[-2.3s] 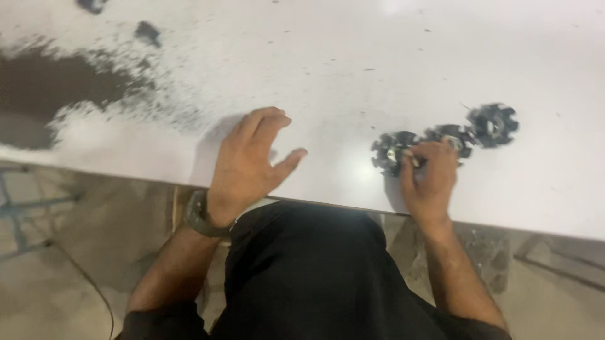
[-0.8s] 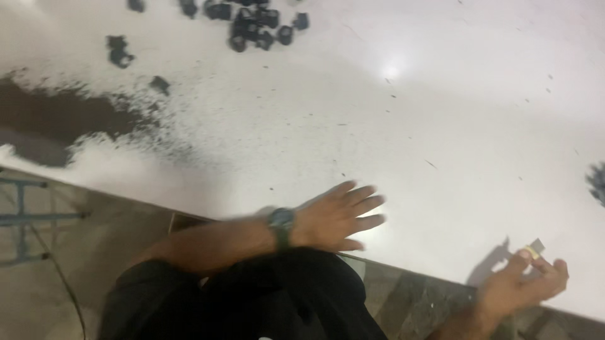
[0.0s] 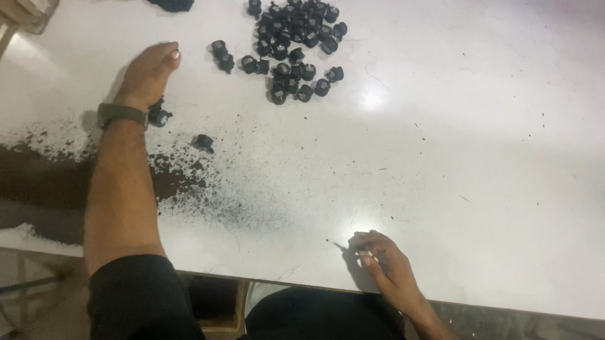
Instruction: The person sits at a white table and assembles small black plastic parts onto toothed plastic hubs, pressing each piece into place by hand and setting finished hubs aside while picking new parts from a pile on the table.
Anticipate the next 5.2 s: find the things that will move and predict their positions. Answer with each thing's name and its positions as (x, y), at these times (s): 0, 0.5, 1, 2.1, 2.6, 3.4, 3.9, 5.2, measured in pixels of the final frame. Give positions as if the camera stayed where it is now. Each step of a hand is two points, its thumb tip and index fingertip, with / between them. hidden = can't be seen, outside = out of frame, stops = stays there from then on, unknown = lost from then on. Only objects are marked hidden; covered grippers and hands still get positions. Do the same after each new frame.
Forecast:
small blade with yellow taped grip: (365, 253) (369, 245) (425, 264) (370, 251) (382, 268) (366, 297) (361, 295) (368, 268)
small black plastic coil part: hidden hidden (337, 244) (357, 271) (358, 275) (359, 276) (355, 274) (358, 280)
left hand: (190, 44)/(186, 31) (302, 204)/(299, 183) (330, 228)/(321, 213) (343, 282)/(349, 267) (344, 282)/(345, 277) (347, 287)/(349, 285) (342, 282)/(343, 279) (343, 284)/(344, 281)
right hand: (364, 255)/(366, 250) (372, 249)/(371, 245) (420, 269)/(426, 267) (352, 285)/(363, 260) (365, 287)/(373, 275) (357, 291)/(364, 290) (356, 294)/(363, 295) (352, 290)/(362, 275)

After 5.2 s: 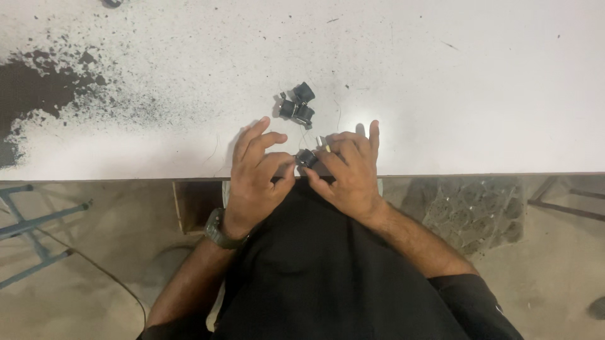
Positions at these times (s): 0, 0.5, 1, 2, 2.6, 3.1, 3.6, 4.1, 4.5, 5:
small blade with yellow taped grip: (325, 146) (326, 147) (338, 142) (325, 180) (326, 175) (366, 138) (332, 137) (339, 154) (329, 176) (327, 179)
small black plastic coil part: (305, 159) (307, 163) (310, 157) (316, 161) (319, 162) (376, 109) stops
small black plastic coil part: (303, 115) (303, 115) (303, 115) (303, 115) (303, 115) (305, 134) (314, 152) stops
left hand: (291, 165)/(289, 161) (296, 165)/(295, 163) (295, 166)/(291, 152) (303, 167)/(303, 163) (308, 165)/(306, 159) (297, 142)/(300, 126) (291, 177)/(301, 152) (304, 166)/(301, 160) stops
right hand: (310, 172)/(317, 154) (314, 176)/(319, 158) (322, 175)/(328, 154) (322, 182)/(326, 176) (328, 179)/(329, 177) (363, 154)/(357, 145) (312, 166)/(323, 145) (327, 173)/(328, 159) (323, 174)/(325, 166) (321, 175)/(325, 170)

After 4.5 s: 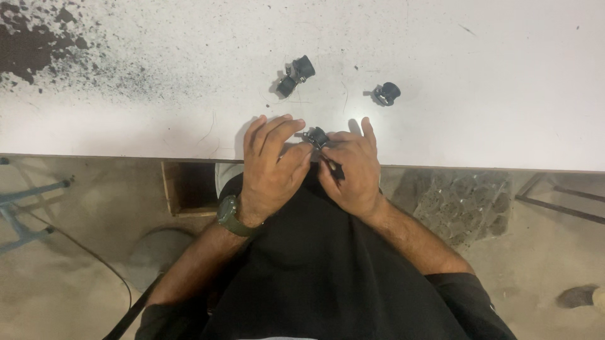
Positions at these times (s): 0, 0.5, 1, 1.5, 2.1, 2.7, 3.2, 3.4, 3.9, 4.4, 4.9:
small blade with yellow taped grip: (330, 163) (328, 166) (323, 160) (342, 124) (331, 129) (328, 169) (323, 155) (358, 127) (343, 110) (338, 119) (333, 160)
small black plastic coil part: (317, 138) (317, 139) (313, 140) (316, 139) (315, 146) (317, 146) (320, 144) (353, 109) (364, 94) stops
small black plastic coil part: (286, 86) (286, 86) (286, 86) (286, 86) (286, 86) (286, 86) (286, 86) (286, 86) (321, 126) (321, 134) (319, 134)
left hand: (307, 153)/(307, 148) (308, 150)/(306, 144) (305, 150)/(305, 146) (302, 147)/(300, 132) (301, 151)/(300, 144) (305, 155)/(299, 150) (307, 150)/(301, 144) (295, 107)/(277, 70) (302, 144)/(305, 109) (308, 150)/(309, 139) (307, 150)/(307, 143)
right hand: (324, 160)/(327, 153) (322, 161)/(326, 156) (322, 161)/(322, 160) (327, 153)/(333, 137) (316, 159)/(321, 138) (322, 168)/(327, 161) (326, 160)/(326, 153) (352, 138)/(350, 129) (317, 143)/(330, 117) (318, 151)/(329, 127) (326, 158)/(329, 150)

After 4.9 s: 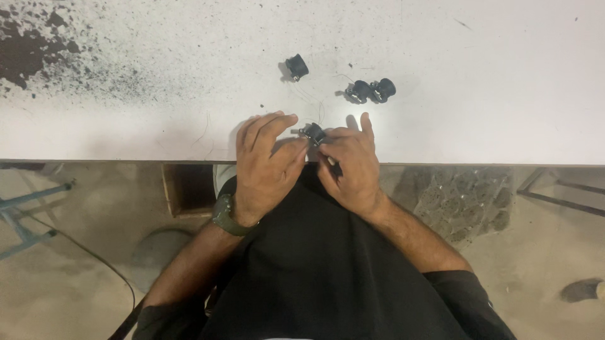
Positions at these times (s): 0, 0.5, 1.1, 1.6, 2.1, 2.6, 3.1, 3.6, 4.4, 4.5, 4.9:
small blade with yellow taped grip: (329, 159) (327, 164) (321, 156) (341, 125) (332, 127) (321, 128) (318, 128) (319, 130) (326, 168) (327, 168) (374, 116)
small black plastic coil part: (314, 133) (314, 137) (311, 138) (313, 136) (309, 138) (305, 145) (305, 146) (308, 148) (316, 146) (316, 146) (360, 106)
left hand: (303, 149)/(302, 142) (306, 147)/(304, 144) (301, 150)/(302, 143) (297, 137)/(293, 125) (296, 145)/(291, 142) (296, 138)/(294, 134) (295, 143)/(291, 138) (295, 152)/(294, 146) (302, 154)/(297, 150) (303, 154)/(298, 151) (273, 94)/(293, 74)
right hand: (322, 156)/(325, 149) (318, 159)/(321, 154) (319, 158)/(320, 159) (324, 153)/(328, 137) (312, 151)/(322, 136) (310, 160)/(314, 140) (305, 160)/(310, 137) (306, 162)/(314, 140) (320, 165)/(324, 158) (320, 166)/(323, 159) (365, 127)/(367, 117)

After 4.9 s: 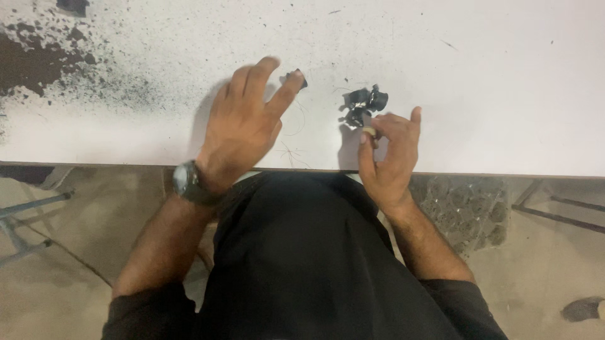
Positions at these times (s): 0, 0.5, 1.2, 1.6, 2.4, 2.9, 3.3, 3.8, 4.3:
small blade with yellow taped grip: (369, 127) (331, 123) (318, 171) (316, 170) (316, 170) (315, 171) (309, 169) (308, 163) (333, 135)
small black plastic coil part: (355, 117) (365, 109) stops
small black plastic coil part: (297, 80) (301, 142) (303, 144) (299, 144) stops
left hand: (274, 106)/(293, 87) (292, 150)/(302, 131) (294, 158)/(293, 155) (291, 158)/(290, 156) (289, 157)/(286, 157) (292, 154)/(290, 153) (288, 153)/(289, 149) (290, 154)/(292, 148) (285, 154)/(281, 137)
right hand: (360, 138)/(362, 128) (306, 158)/(314, 133) (315, 170)/(319, 158) (311, 167)/(310, 161) (310, 166)/(310, 161) (307, 166)/(308, 162) (307, 167)/(309, 166) (309, 162)/(306, 161) (324, 156)/(317, 144)

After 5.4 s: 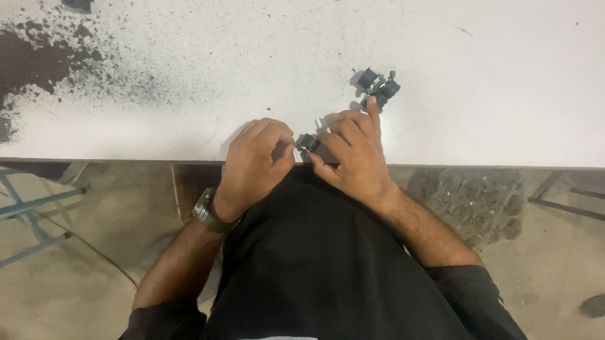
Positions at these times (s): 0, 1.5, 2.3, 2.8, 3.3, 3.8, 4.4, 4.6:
small blade with yellow taped grip: (325, 126) hidden (322, 124) (373, 114) (374, 123) (342, 109) (343, 121) (357, 131)
small black plastic coil part: hidden hidden hidden hidden (288, 104) (324, 127) (327, 136) (322, 139)
small black plastic coil part: hidden outside outside (303, 56) (311, 63) stops
left hand: (290, 146)/(288, 140) (128, 190)/(123, 186) outside (317, 126)/(321, 47) (289, 117)/(283, 81) (304, 145)/(327, 114) (314, 155)/(315, 143) (311, 151)/(310, 142)
right hand: (314, 156)/(320, 138) (397, 55)/(404, 40) (319, 132)/(317, 128) (372, 123)/(371, 117) (368, 139)/(376, 128) (323, 145)/(336, 117) (326, 154)/(335, 128) (340, 155)/(345, 138)

